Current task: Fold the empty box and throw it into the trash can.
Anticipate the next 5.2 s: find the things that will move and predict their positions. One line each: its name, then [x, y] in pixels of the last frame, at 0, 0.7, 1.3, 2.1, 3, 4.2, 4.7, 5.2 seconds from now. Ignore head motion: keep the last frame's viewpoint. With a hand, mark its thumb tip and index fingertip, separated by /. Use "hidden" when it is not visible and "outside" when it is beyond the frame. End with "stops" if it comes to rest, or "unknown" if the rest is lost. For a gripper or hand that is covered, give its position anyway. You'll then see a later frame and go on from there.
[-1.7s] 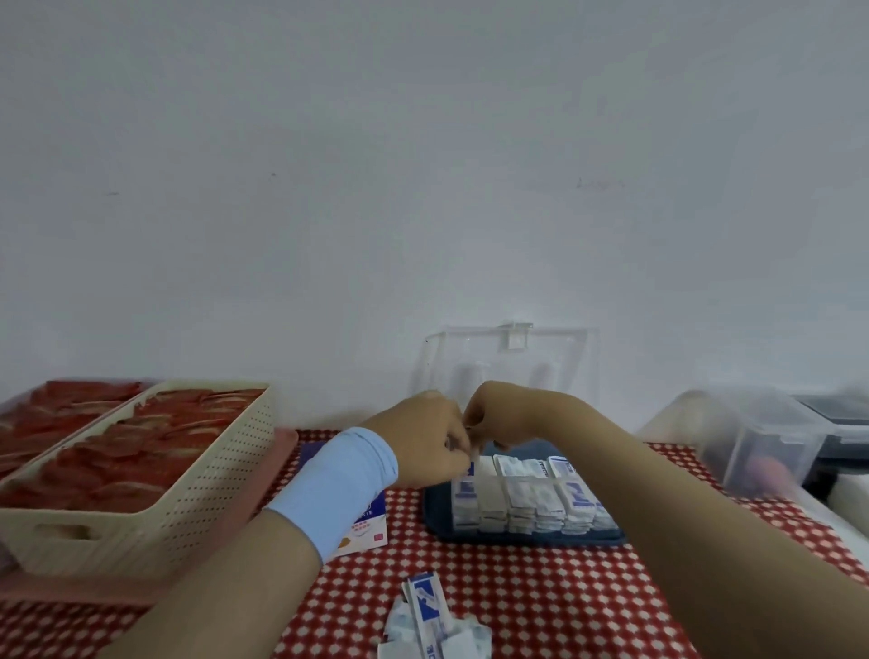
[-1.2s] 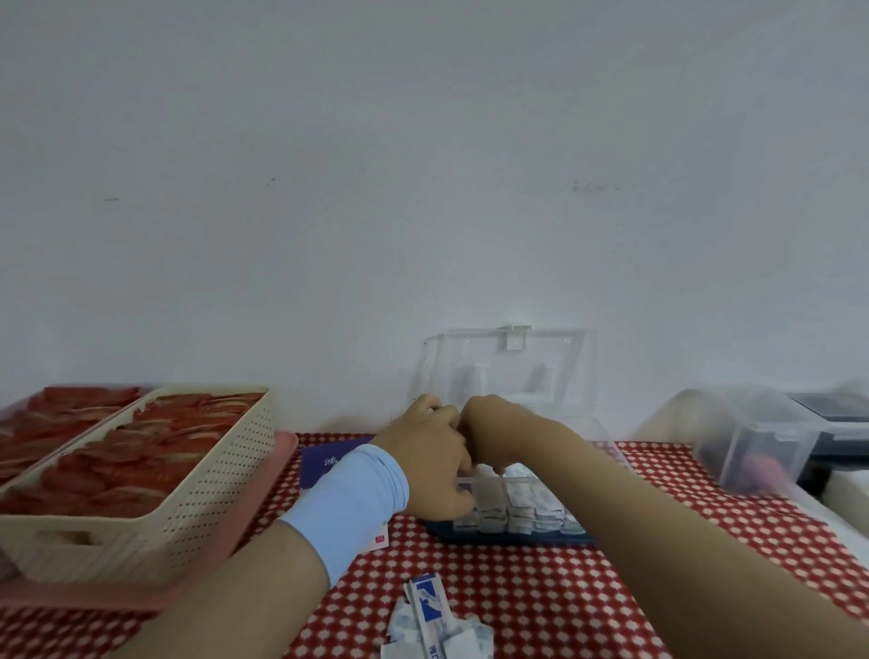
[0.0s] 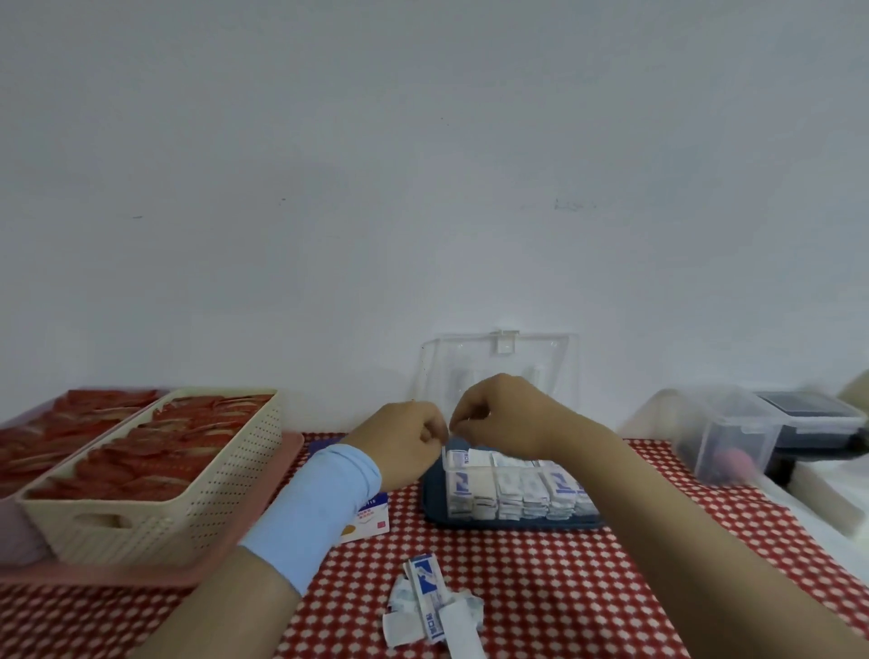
bunch of white wrapped bandages: [433, 607] [442, 599] [447, 548] [426, 561] [437, 548] [439, 549] [437, 559] [437, 466]
left hand: [433, 435]/[446, 439] [433, 618]/[441, 579] [429, 544]/[440, 539] [423, 590]/[433, 539] [418, 577]/[427, 533] [403, 547]/[407, 557] [438, 567]/[444, 559] [442, 498]/[444, 480]
right hand: [458, 427]/[452, 434] [459, 638]/[469, 590] [459, 534]/[444, 527] [432, 592]/[419, 523] [469, 566]/[450, 551] [459, 540]/[449, 538] [456, 571]/[445, 563] [443, 507]/[413, 487]

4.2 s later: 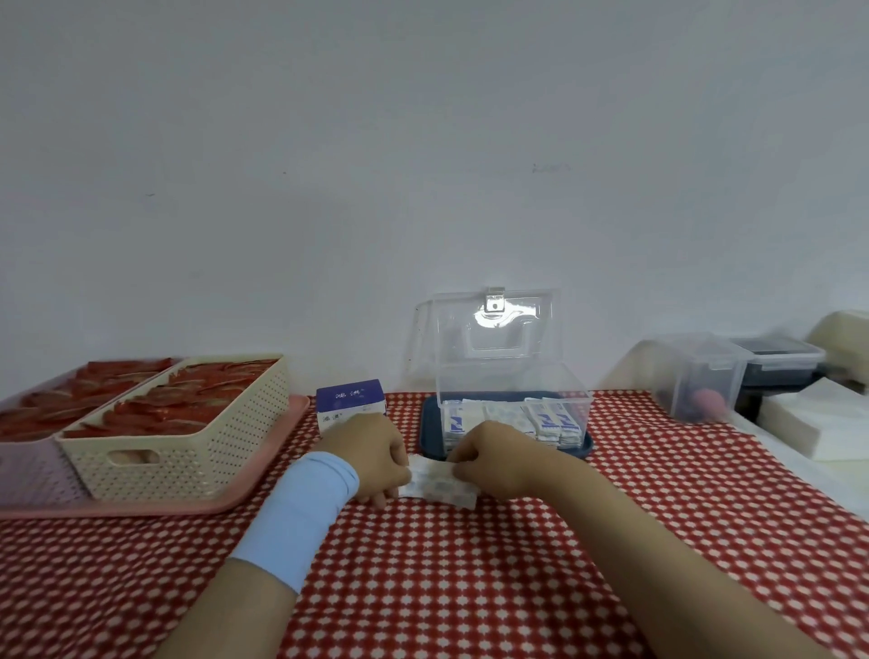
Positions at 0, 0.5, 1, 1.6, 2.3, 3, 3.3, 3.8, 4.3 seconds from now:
bunch of white wrapped bandages: [437, 482] [436, 492] [432, 403] [430, 401] [436, 413] [473, 395] [524, 357] [518, 402] [519, 422]
left hand: [403, 471]/[407, 479] [434, 486]/[440, 483] [435, 418]/[437, 406] [430, 390]/[453, 395] [436, 410]/[459, 400] [468, 396]/[485, 397] [496, 357]/[491, 369] [499, 380]/[511, 394] [520, 413]/[521, 421]
right hand: [453, 464]/[444, 467] [451, 490]/[442, 488] [436, 428]/[409, 414] [416, 469]/[432, 414] [425, 401]/[431, 355] [490, 374]/[482, 376] [535, 338]/[527, 340] [515, 382]/[509, 386] [510, 396]/[516, 399]

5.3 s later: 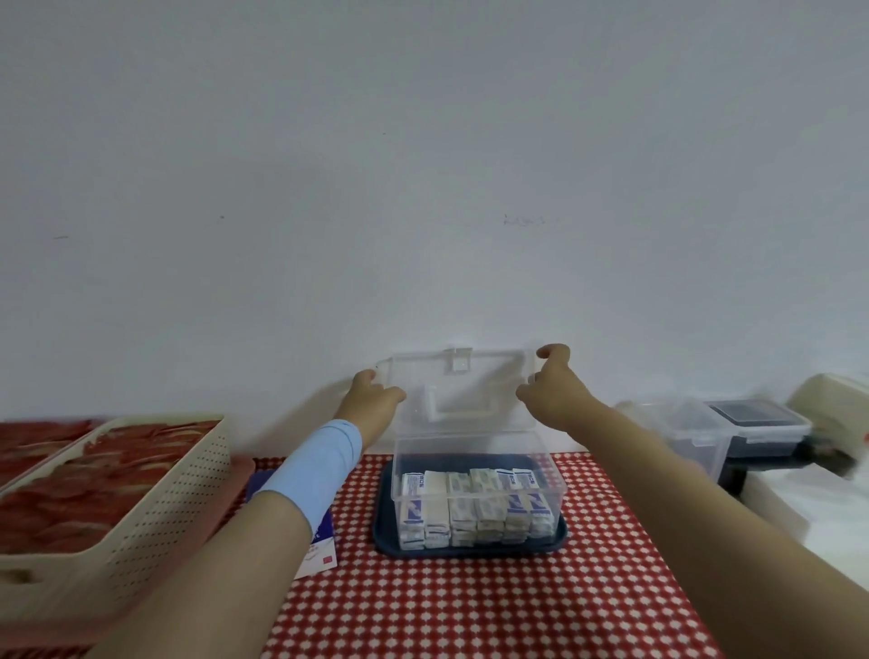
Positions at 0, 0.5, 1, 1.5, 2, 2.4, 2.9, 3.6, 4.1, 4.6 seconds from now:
blue and white cardboard bandage box: [306, 537] [306, 537] [306, 537] [306, 537] [306, 537] [263, 545] [406, 474] outside hidden outside
clear plastic storage case lid: [462, 391] [477, 427] [474, 453] [461, 455] [484, 462] [484, 462] [484, 462] [484, 462] hidden hidden
left hand: [400, 392]/[376, 370] [424, 415]/[422, 405] [436, 484]/[436, 443] [448, 487]/[436, 450] [350, 464]/[340, 422] [270, 522]/[249, 458] [414, 450]/[393, 378] outside unknown
right hand: [527, 389]/[542, 354] [554, 431]/[531, 401] [528, 489]/[497, 435] [463, 500]/[465, 446] [377, 454]/[378, 423] [277, 479]/[300, 481] [460, 423]/[456, 450] outside unknown

